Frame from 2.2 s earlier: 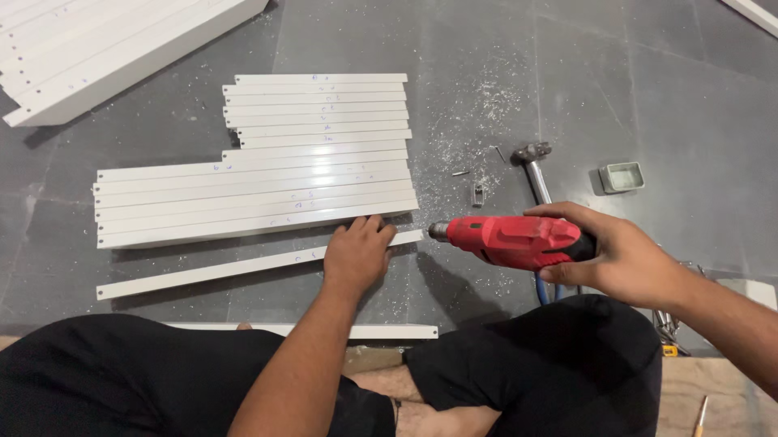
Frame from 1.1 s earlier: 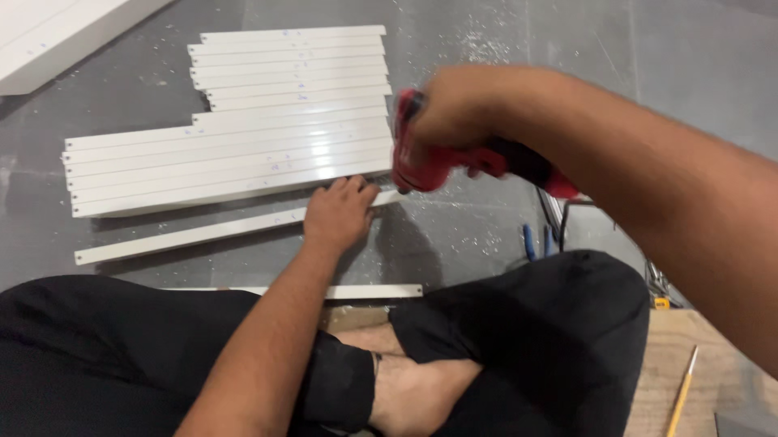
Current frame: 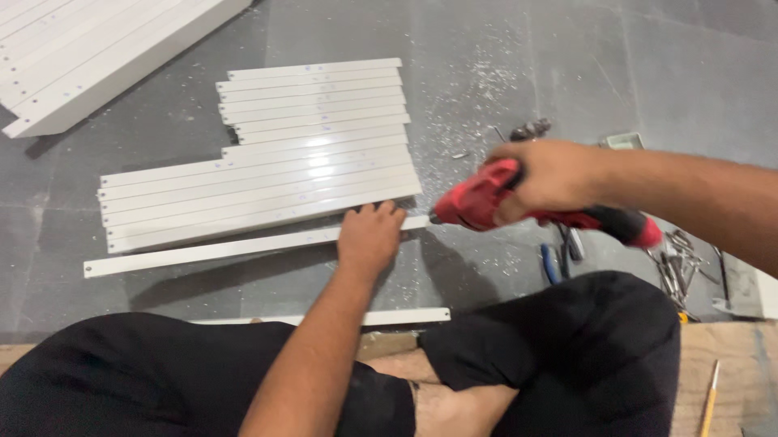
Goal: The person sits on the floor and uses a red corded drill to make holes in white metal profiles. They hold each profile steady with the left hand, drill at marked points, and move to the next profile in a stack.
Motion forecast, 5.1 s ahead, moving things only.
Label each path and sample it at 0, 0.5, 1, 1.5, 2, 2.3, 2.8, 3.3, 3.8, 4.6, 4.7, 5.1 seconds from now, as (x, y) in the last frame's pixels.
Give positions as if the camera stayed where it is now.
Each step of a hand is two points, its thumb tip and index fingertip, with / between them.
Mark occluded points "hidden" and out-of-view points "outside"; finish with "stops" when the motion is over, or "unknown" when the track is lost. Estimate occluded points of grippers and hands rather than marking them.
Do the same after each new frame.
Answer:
red corded drill: (517, 200) (513, 194) (505, 190) (503, 189) (505, 192) (508, 195) (503, 193) (485, 196) (508, 188) (517, 232) (515, 229) (517, 225)
white metal profile: (258, 245) (274, 253) (280, 251) (283, 251) (280, 249) (280, 248) (279, 245) (279, 243) (271, 247) (273, 259) (274, 262) (284, 310)
left hand: (403, 235)/(399, 217) (405, 228)/(404, 216) (415, 229)/(409, 213) (417, 231)/(411, 216) (411, 227)/(413, 215) (411, 227)/(412, 216) (408, 228)/(411, 213) (408, 232)/(411, 216) (401, 239)/(402, 221) (400, 252)/(388, 236) (402, 261)/(391, 244) (417, 309)/(402, 293)
right hand: (497, 222)/(487, 180) (528, 220)/(512, 174) (517, 220)/(509, 170) (523, 218)/(505, 168) (523, 222)/(508, 169) (525, 228)/(511, 177) (524, 227)/(506, 173) (515, 227)/(479, 177) (529, 225)/(505, 168) (524, 277)/(530, 227) (520, 271)/(524, 221) (521, 265)/(526, 214)

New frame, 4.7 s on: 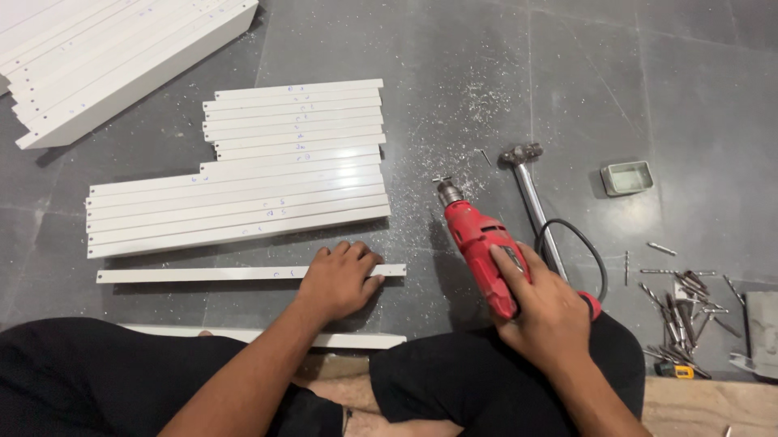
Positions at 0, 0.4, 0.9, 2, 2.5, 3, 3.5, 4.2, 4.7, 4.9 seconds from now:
red corded drill: (489, 255) (493, 250) (480, 249) (467, 198) (412, 191) (412, 190) (420, 190) stops
white metal profile: (250, 273) (258, 320) (241, 320) stops
left hand: (381, 279)/(374, 260) (392, 331)/(383, 312) (340, 220)/(331, 201) (357, 238)/(356, 214) (356, 241)/(348, 216) (361, 234)/(348, 217) (361, 231)/(350, 214) (365, 229)/(372, 209) (356, 230)/(358, 211) (357, 232)/(358, 210)
right hand: (495, 301)/(495, 247) (500, 294)/(500, 239) (499, 298)/(490, 238) (466, 228)/(465, 175) (412, 207)/(406, 178) (405, 210)/(412, 179) (417, 208)/(435, 181) (412, 209)/(430, 180) stops

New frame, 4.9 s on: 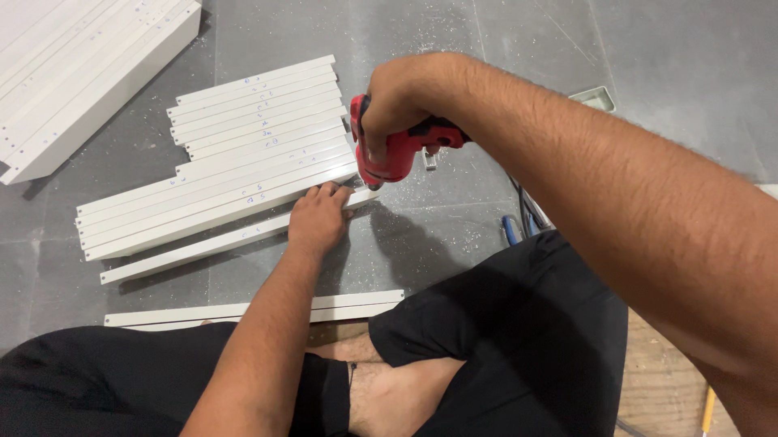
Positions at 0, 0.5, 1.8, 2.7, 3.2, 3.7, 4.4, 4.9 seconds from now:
red corded drill: (395, 146) (397, 145) (404, 145) (400, 154) (415, 140) (432, 140) (431, 146) (436, 147)
white metal profile: (239, 235) (241, 238) (243, 235) (240, 255) (254, 256) (273, 260) stops
left hand: (351, 212)/(349, 192) (350, 213)/(349, 191) (353, 210)/(347, 192) (351, 214)/(347, 197) (357, 217)/(358, 199) (367, 213)/(374, 203) stops
right hand: (387, 165)/(398, 134) (387, 161)/(402, 133) (395, 162)/(404, 131) (385, 166)/(403, 153) (411, 164)/(403, 127) (444, 166)/(433, 120) (448, 169)/(433, 125) (457, 170)/(437, 124)

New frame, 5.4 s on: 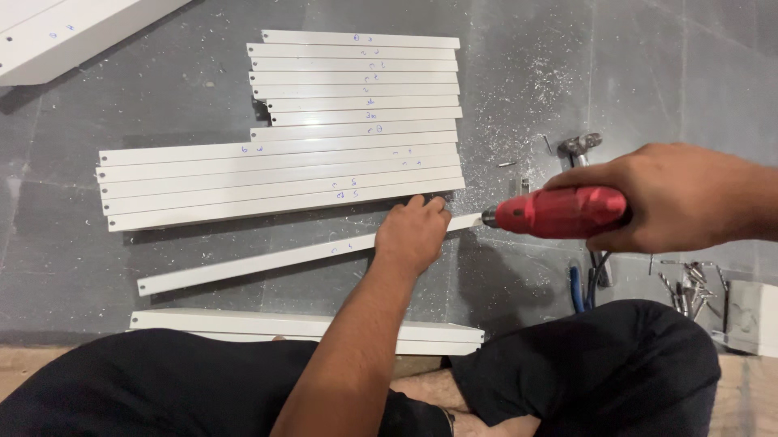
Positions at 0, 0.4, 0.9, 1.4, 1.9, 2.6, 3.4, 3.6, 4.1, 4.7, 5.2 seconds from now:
red corded drill: (563, 212) (556, 213) (622, 240) (580, 200) (564, 202) (606, 209) (602, 203) (576, 199) (567, 192) (581, 197) (585, 192)
white metal profile: (311, 252) (308, 253) (290, 256) (295, 302) (304, 306) stops
white metal profile: (287, 203) (287, 203) (287, 203) (287, 203) (273, 177) (291, 215) (285, 213) (289, 212) (286, 226) (300, 217) (303, 218)
left hand: (434, 236)/(440, 224) (428, 238)/(437, 223) (425, 241)/(414, 217) (416, 291)/(404, 277) (365, 189)/(357, 161) (397, 217)/(394, 193) (400, 219)/(401, 190) (399, 217)/(399, 189) (391, 221)/(383, 192) (408, 220)/(400, 195) (414, 213)/(409, 195)
right hand: (600, 252)/(559, 192) (589, 252)/(555, 188) (598, 291)/(657, 231) (582, 218)/(584, 184) (570, 209)/(563, 184) (613, 214)/(603, 174) (578, 216)/(571, 172) (534, 179)/(536, 165) (543, 178)/(544, 165) (588, 231)/(566, 173) (593, 228)/(572, 165)

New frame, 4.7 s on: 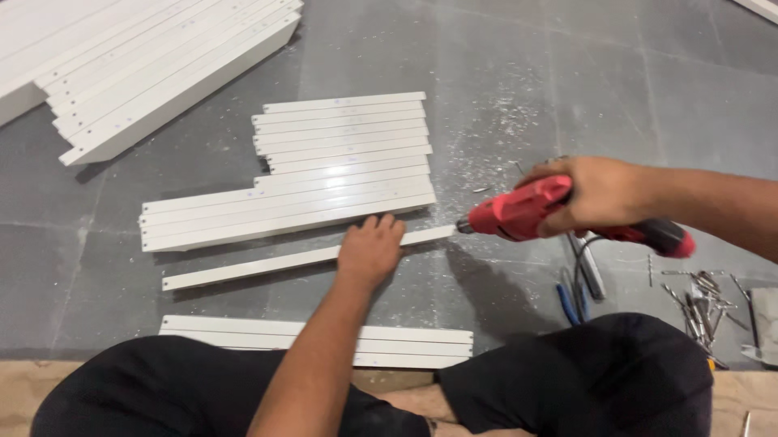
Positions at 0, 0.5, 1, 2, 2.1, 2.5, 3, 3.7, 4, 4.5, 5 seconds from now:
red corded drill: (535, 210) (535, 204) (529, 205) (520, 203) (519, 202) (504, 213) (546, 180) (529, 203) (525, 209) (528, 212) (524, 219)
white metal profile: (310, 256) (313, 257) (315, 258) (315, 258) (314, 258) (311, 258) (305, 259) (298, 301) (309, 304) stops
white metal profile: (289, 221) (289, 221) (289, 221) (289, 221) (289, 221) (289, 221) (289, 221) (289, 221) (295, 205) (293, 212) (289, 230)
left hand: (406, 252)/(397, 231) (410, 245)/(405, 230) (411, 242)/(407, 232) (414, 244)/(407, 231) (414, 245)/(407, 231) (411, 245)/(405, 229) (407, 251)/(392, 232) (394, 301)/(387, 296) (384, 228)/(373, 209) (364, 213)/(348, 190) (381, 240)/(374, 217)
right hand: (542, 237)/(522, 192) (543, 234)/(525, 185) (541, 231)/(522, 184) (542, 232)/(518, 184) (541, 232)/(517, 184) (524, 239)/(491, 189) (550, 221)/(551, 151) (525, 214)/(532, 186) (523, 217)/(528, 188) (526, 217)/(529, 193) (525, 228)/(528, 194)

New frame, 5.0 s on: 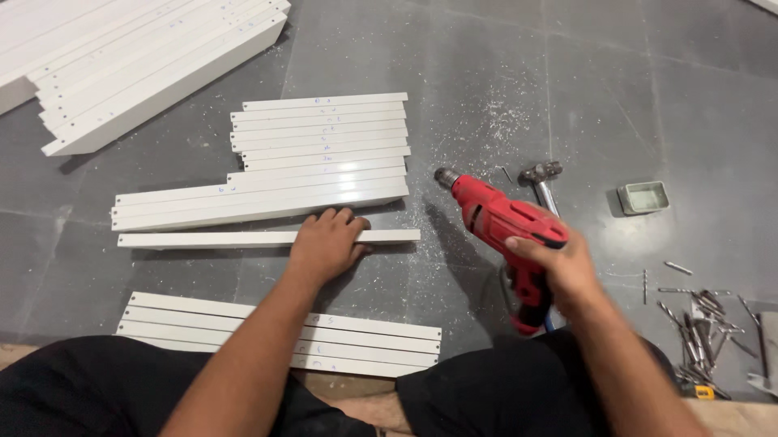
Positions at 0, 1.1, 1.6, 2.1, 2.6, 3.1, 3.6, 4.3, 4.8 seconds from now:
red corded drill: (511, 233) (515, 237) (508, 229) (496, 208) (493, 212) (477, 217) (480, 213) (548, 195) (524, 244)
white metal profile: (269, 238) (267, 239) (267, 238) (265, 240) (266, 239) (260, 240) (253, 231) (272, 253) (274, 251)
left hand: (366, 249)/(361, 225) (378, 245)/(373, 220) (379, 246)/(374, 221) (376, 248)/(373, 224) (377, 247)/(374, 225) (380, 244)/(374, 224) (380, 241)/(374, 224) (379, 252)/(378, 231) (385, 256)/(380, 231)
right hand: (508, 243)/(517, 206) (505, 255)/(519, 208) (507, 262)/(507, 200) (461, 209)/(477, 201) (459, 220)/(475, 201) (446, 236)/(459, 198) (453, 228)/(463, 195) (542, 219)/(548, 170) (516, 263)/(520, 213)

